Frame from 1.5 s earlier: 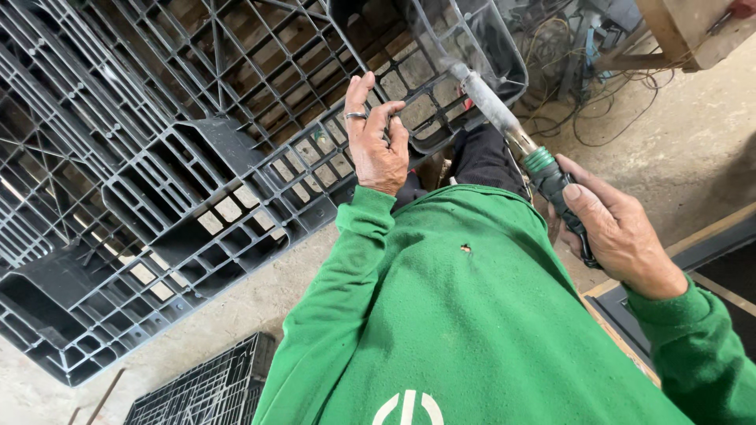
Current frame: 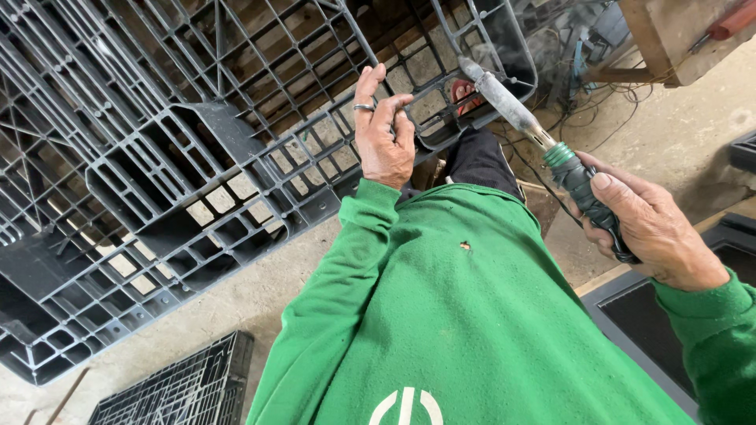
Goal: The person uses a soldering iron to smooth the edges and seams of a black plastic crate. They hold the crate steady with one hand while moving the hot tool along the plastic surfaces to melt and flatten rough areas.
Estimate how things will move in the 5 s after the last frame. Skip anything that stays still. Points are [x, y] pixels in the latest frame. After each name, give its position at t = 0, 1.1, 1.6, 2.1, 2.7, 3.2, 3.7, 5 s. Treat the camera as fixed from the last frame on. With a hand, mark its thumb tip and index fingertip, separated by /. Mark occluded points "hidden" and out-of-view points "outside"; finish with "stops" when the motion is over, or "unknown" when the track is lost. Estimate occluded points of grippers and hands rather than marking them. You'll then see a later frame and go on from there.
soldering iron with green and black handle: [553, 151] [534, 175] [564, 190] [570, 174] [593, 164] [582, 131] [623, 137] [490, 199]
left hand: [398, 115]/[410, 103] [395, 113]/[406, 101] [401, 116]/[406, 104] [399, 115]/[405, 105] [404, 164]/[396, 139] [406, 205]/[387, 184] [418, 223]/[401, 208] [448, 191]/[434, 181]
right hand: [599, 180]/[575, 157] [578, 202]/[558, 179] [587, 241]/[586, 198] [593, 223]/[586, 185] [599, 217]/[587, 213] [594, 191]/[580, 186] [619, 208]/[605, 159] [496, 225]/[491, 208]

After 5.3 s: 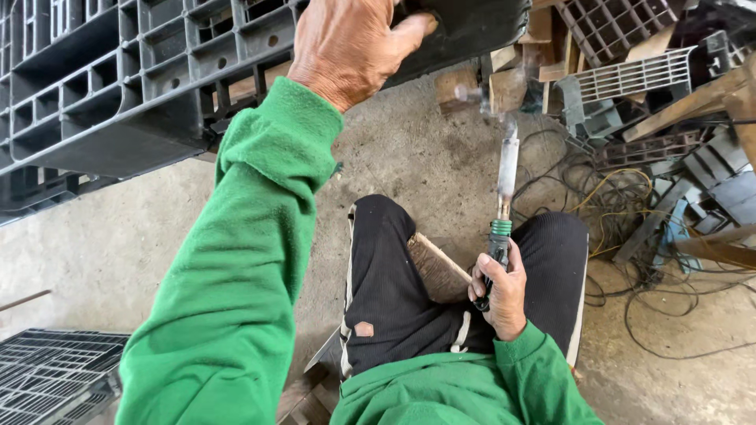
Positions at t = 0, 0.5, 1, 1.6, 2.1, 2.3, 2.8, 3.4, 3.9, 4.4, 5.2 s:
soldering iron with green and black handle: [502, 218] [518, 210] [543, 192] outside outside outside [551, 153] [529, 159] [481, 150] [495, 134] [508, 121]
left hand: [426, 26]/[402, 13] [469, 8]/outside unknown
right hand: [483, 258]/[490, 240] [499, 246]/[504, 228] [517, 227]/[526, 220] [575, 22]/outside outside outside [499, 168]/[532, 154] [499, 191]/[516, 169] [469, 184]/[503, 160] [486, 162]/[516, 134] [501, 149]/[529, 115]

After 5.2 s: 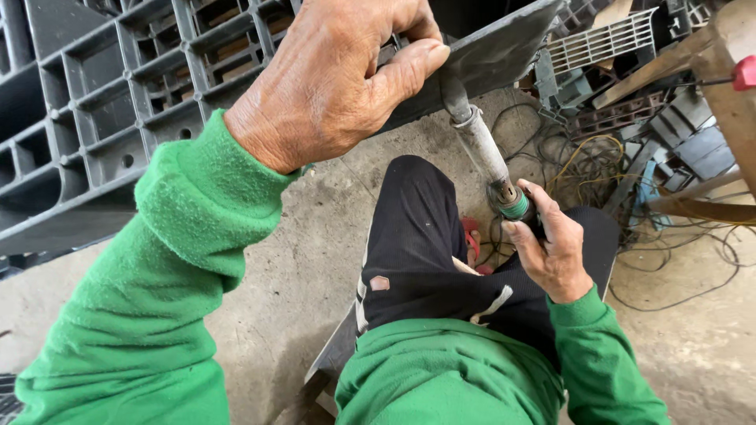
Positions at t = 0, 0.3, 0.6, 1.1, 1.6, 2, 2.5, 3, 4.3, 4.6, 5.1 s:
soldering iron with green and black handle: [506, 192] [504, 201] [503, 218] [514, 204] [513, 202] [511, 199] [511, 208] [513, 209] [505, 199] [508, 199] [504, 194]
left hand: [439, 56]/[421, 53] [435, 78]/[415, 68] [457, 84]/[438, 71] [446, 69]/[463, 41] [429, 66]/[456, 39] [422, 63]/[452, 32] [420, 61]/[443, 30] [422, 64]/[448, 33] [503, 65]/[511, 62] [489, 78]/[484, 73] [497, 71]/[452, 57]
right hand: [507, 221]/[525, 185] [506, 232]/[526, 194] [504, 247]/[527, 209] [512, 233]/[537, 193] [511, 231]/[538, 191] [511, 229]/[536, 190] [511, 237]/[523, 207] [512, 238]/[525, 206] [503, 227]/[511, 192] [505, 230]/[515, 195] [499, 233]/[500, 209]

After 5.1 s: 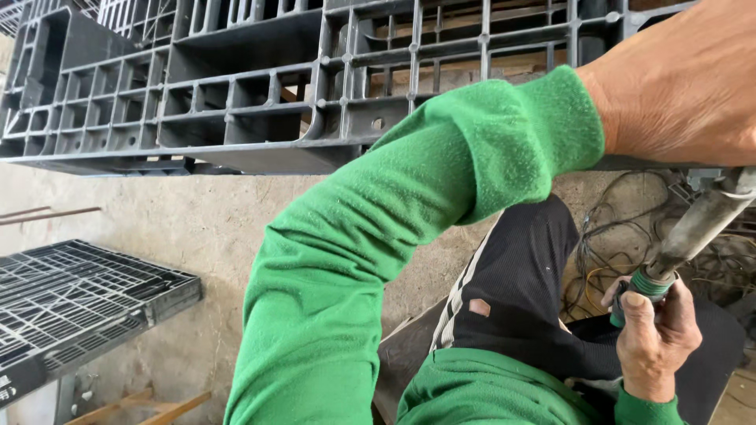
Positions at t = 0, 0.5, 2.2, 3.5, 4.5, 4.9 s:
soldering iron with green and black handle: [664, 262] [658, 248] [677, 269] [649, 250] [659, 250] [660, 249]
left hand: outside/[750, 92] [735, 59]/outside outside outside outside outside
right hand: [631, 292]/[643, 274] [634, 273]/[666, 247] [656, 293]/[682, 269] [624, 273]/[662, 249] [634, 274]/[670, 250] [636, 273]/[672, 250]

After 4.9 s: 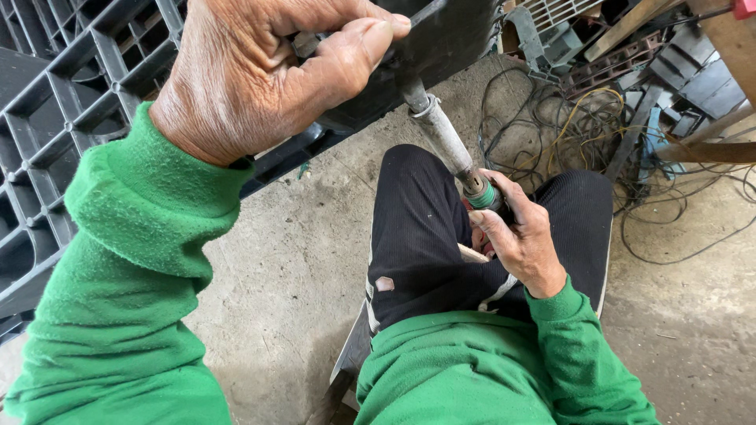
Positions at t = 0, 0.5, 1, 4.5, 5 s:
soldering iron with green and black handle: [474, 182] [484, 191] [481, 200] [490, 183] [472, 172]
right hand: [475, 214]/[481, 175] [486, 216]/[494, 183] [486, 225]/[490, 195] [490, 212]/[493, 181] [472, 200]/[475, 168]

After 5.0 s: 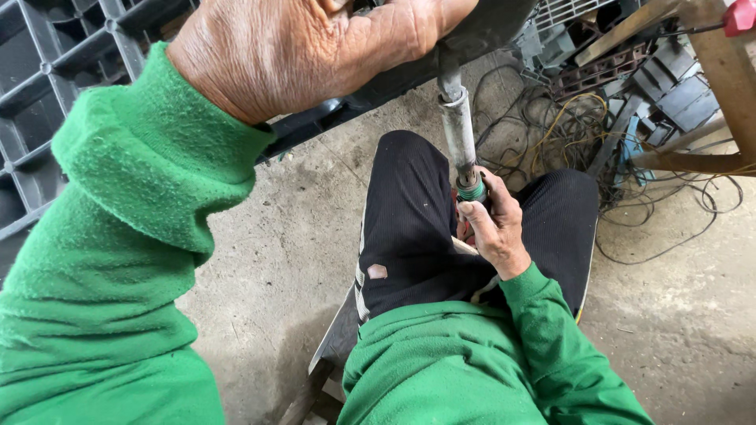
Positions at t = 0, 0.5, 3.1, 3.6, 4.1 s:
left hand: [378, 12]/outside [373, 29]/[414, 6] unknown

